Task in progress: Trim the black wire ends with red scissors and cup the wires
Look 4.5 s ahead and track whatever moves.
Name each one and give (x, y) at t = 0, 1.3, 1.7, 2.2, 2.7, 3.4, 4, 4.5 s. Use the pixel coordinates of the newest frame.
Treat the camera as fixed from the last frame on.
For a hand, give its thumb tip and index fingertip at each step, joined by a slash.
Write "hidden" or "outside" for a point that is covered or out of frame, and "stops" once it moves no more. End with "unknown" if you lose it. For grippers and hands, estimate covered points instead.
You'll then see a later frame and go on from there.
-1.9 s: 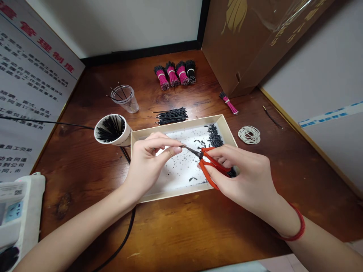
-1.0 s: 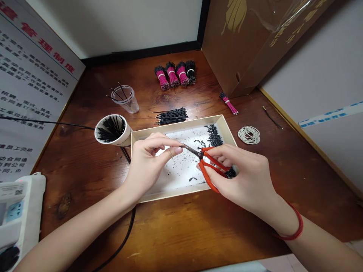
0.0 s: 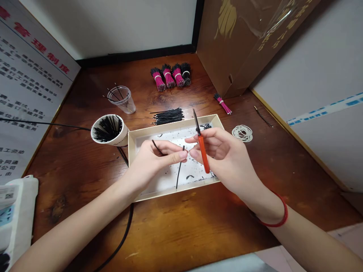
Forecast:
red-handled scissors: (201, 144) (206, 146) (206, 147) (190, 140) (227, 115) (203, 156) stops
short black wire: (180, 167) (175, 168) (174, 168) (175, 172) (189, 146) hidden hidden hidden
short black wire: (158, 148) (160, 147) (159, 147) (162, 149) (164, 158) (167, 143) stops
left hand: (191, 156)/(186, 154) (193, 157)/(185, 159) (194, 157)/(185, 159) (193, 169)/(185, 162) (179, 138)/(177, 150) (179, 144)/(178, 141) stops
right hand: (187, 155)/(196, 143) (184, 159)/(194, 147) (184, 158)/(195, 148) (176, 147)/(188, 139) (193, 126)/(213, 120) (200, 159)/(201, 153) (200, 156)/(199, 154) (200, 158)/(199, 156)

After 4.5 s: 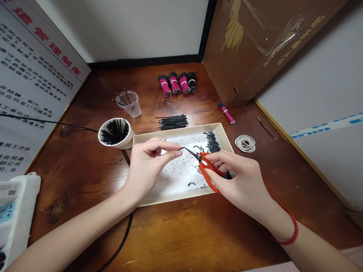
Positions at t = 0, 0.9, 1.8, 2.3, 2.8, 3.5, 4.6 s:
red-handled scissors: (205, 164) (206, 165) (205, 166) (206, 166) (207, 167) (209, 167) (217, 166)
right hand: (203, 166)/(203, 164) (204, 167)/(204, 164) (204, 168)/(204, 167) (204, 168)/(203, 168) (202, 169)/(202, 169) (205, 169)/(207, 168) (213, 164)/(214, 160)

